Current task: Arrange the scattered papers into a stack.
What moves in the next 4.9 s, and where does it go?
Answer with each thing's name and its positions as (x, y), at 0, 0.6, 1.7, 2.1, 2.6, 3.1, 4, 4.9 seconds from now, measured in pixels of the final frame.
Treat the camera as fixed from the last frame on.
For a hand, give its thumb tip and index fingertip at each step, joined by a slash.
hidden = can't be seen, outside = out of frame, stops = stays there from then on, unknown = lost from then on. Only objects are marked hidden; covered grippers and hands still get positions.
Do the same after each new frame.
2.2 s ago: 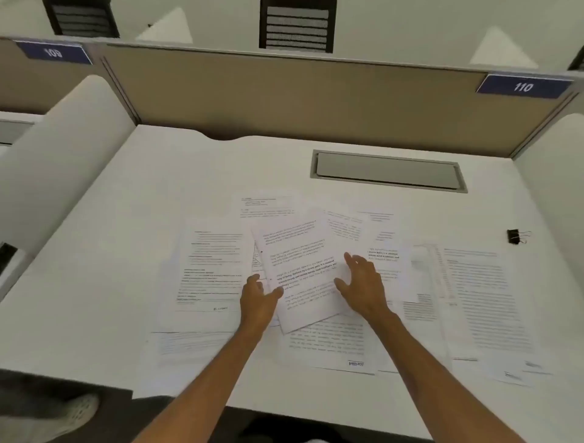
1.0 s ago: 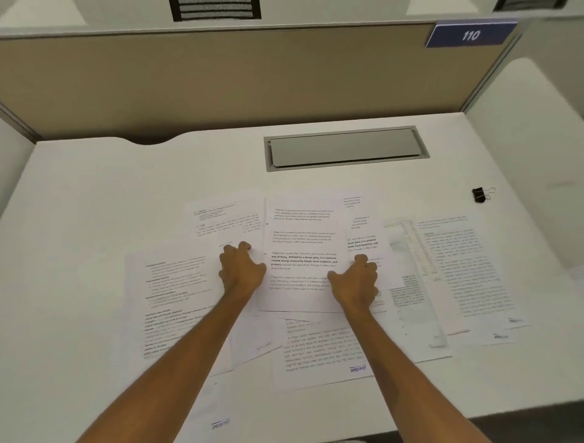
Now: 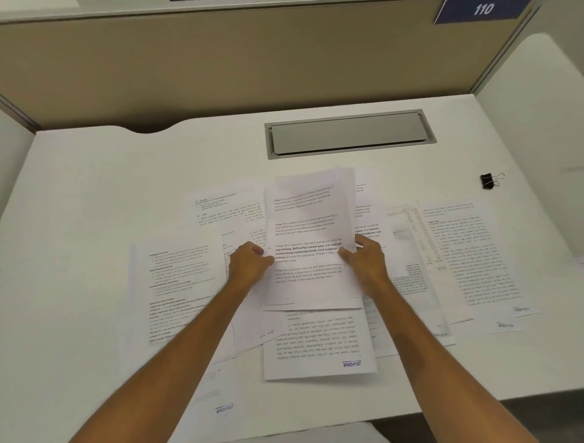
stack of printed white papers: (310, 245) (331, 197) (329, 225) (331, 214) (331, 217) (350, 224) (355, 244) (397, 279)
left hand: (273, 257)/(262, 251) (288, 226)/(286, 220) (280, 220)/(282, 200) (288, 224)/(293, 210) (289, 241)/(282, 218) (318, 231)/(312, 227) (328, 253)/(323, 243) (368, 286)/(364, 277)
right hand: (339, 250)/(345, 237) (366, 218)/(368, 198) (367, 218)/(369, 198) (368, 217)/(368, 200) (363, 236)/(362, 216) (382, 230)/(387, 222) (386, 240)/(398, 237) (433, 280)/(440, 272)

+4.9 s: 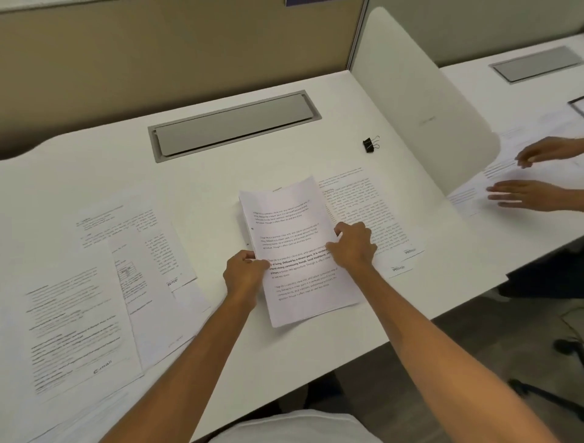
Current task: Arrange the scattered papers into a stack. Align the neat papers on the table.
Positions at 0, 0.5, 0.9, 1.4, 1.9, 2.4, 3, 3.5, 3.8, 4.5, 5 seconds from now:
stack of printed white papers: (297, 251) (303, 240) (302, 233) (353, 221) (357, 224) (348, 228) (341, 233) (319, 228) (289, 181) (278, 195) (276, 202)
left hand: (267, 264)/(262, 257) (274, 253)/(270, 248) (273, 250)/(257, 248) (322, 232)/(319, 225) (326, 230)/(316, 219) (317, 231)/(310, 224) (315, 239)/(307, 231) (291, 235)/(278, 218) (261, 217)/(246, 196) (258, 215)/(246, 203) (259, 228)/(244, 218)
right hand: (330, 244)/(336, 235) (326, 231)/(334, 226) (333, 227)/(326, 212) (382, 218)/(378, 212) (381, 218)/(389, 206) (369, 216)/(379, 206) (362, 218)/(371, 211) (351, 213)/(344, 208) (332, 182)/(327, 167) (309, 197)/(304, 180) (307, 212)/(302, 198)

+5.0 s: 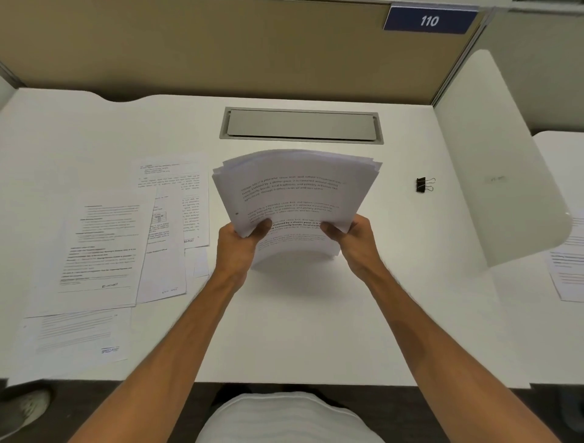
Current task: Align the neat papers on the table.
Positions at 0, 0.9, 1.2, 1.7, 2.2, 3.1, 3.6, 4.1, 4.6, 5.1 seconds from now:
stack of printed white papers: (295, 203) (231, 224) (174, 226) (100, 239) (104, 242) (71, 285) (87, 284) (115, 236) (143, 222) (146, 216)
left hand: (270, 220)/(261, 206) (203, 237)/(187, 223) (142, 239)/(132, 228) (64, 247)/(68, 248) (67, 250)/(56, 233) (31, 299)/(24, 288) (46, 298)/(35, 276) (77, 255)/(71, 238) (105, 233)/(103, 227) (115, 223)/(105, 205)
right hand: (321, 223)/(321, 209) (274, 224)/(270, 218) (213, 230)/(212, 220) (133, 246)/(128, 238) (134, 239)/(144, 231) (98, 289)/(124, 273) (119, 278)/(139, 268) (151, 233)/(159, 222) (174, 214)/(186, 204) (174, 212)/(186, 205)

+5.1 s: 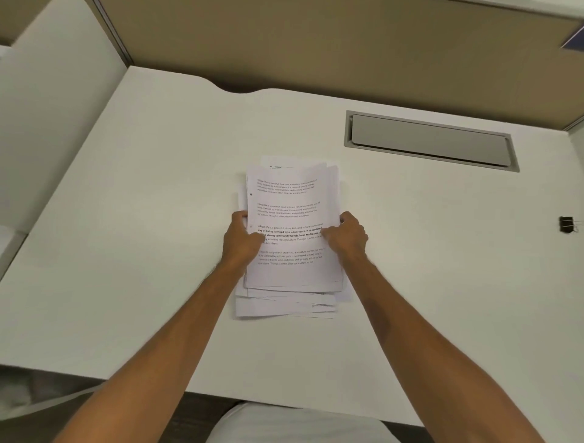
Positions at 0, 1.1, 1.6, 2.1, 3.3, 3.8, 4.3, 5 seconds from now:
stack of printed white papers: (292, 231) (293, 228) (296, 226) (322, 151) (322, 181) (321, 180) (327, 182) (327, 189)
left hand: (261, 235)/(247, 213) (257, 224)/(252, 218) (259, 219)/(262, 205) (267, 166)/(265, 142) (288, 178)/(274, 155) (277, 148)/(271, 137) (289, 110)/(234, 70) (347, 170)/(329, 122)
right hand: (325, 231)/(333, 224) (326, 228)/(338, 229) (323, 229)/(321, 221) (357, 179)/(359, 166) (358, 193)/(366, 176) (353, 197)/(359, 175) (350, 195)/(353, 174) (351, 197)/(353, 172)

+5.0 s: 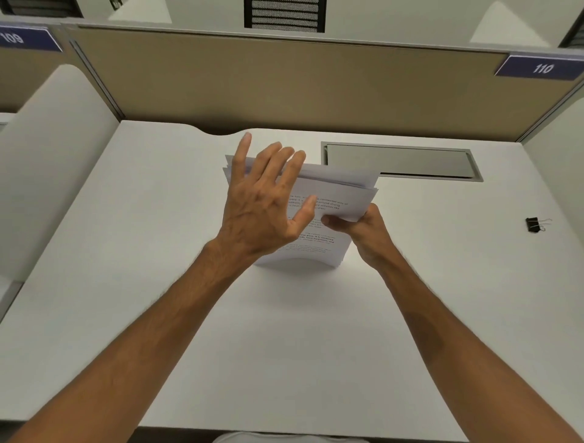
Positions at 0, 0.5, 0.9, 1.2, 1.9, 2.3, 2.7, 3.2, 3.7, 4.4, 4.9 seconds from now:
stack of printed white papers: (301, 212) (300, 215) (300, 216) (300, 214) (299, 215) (304, 209) (310, 209) (311, 212) (313, 215) (303, 199) (328, 218)
left hand: (313, 194)/(294, 155) (335, 218)/(331, 161) (345, 227)/(347, 174) (265, 200)/(204, 169) (241, 206)/(246, 206) (258, 207)/(259, 198) (259, 215)/(264, 210) (259, 219)/(263, 213) (257, 221)/(262, 218) (253, 216)/(258, 204) (270, 240)/(264, 218)
right hand: (324, 217)/(325, 195) (326, 216)/(328, 193) (328, 219)/(329, 197) (331, 227)/(328, 211) (343, 220)/(344, 205) (347, 218)/(340, 202) (359, 220)/(353, 209) (355, 225)/(355, 211) (356, 227)/(354, 213) (371, 244)/(374, 229) (380, 253)/(382, 238)

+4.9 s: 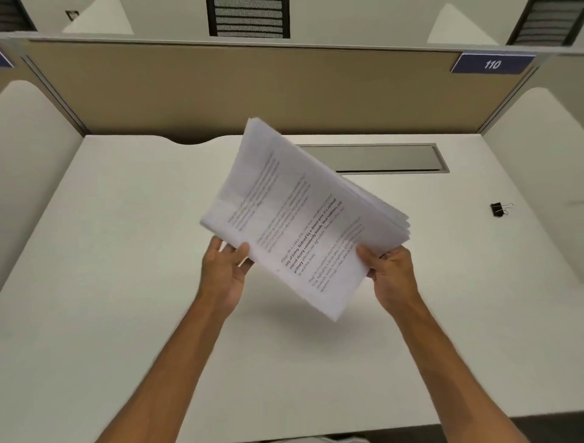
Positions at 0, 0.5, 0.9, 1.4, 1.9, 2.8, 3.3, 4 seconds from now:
stack of printed white papers: (304, 219) (311, 244) (310, 252) (312, 253) (313, 256) (311, 255) (308, 236) (307, 243)
left hand: (248, 246)/(241, 224) (243, 252)/(247, 235) (248, 265)/(245, 244) (262, 251)/(249, 239) (243, 228)/(243, 245) (253, 253)/(244, 233) (241, 229)/(239, 224) (243, 254)/(246, 239)
right hand: (357, 249)/(358, 234) (374, 245)/(370, 241) (371, 252)/(366, 240) (364, 246)/(370, 232) (377, 226)/(376, 234) (363, 227)/(368, 224) (371, 227)/(371, 226) (358, 250)/(357, 236)

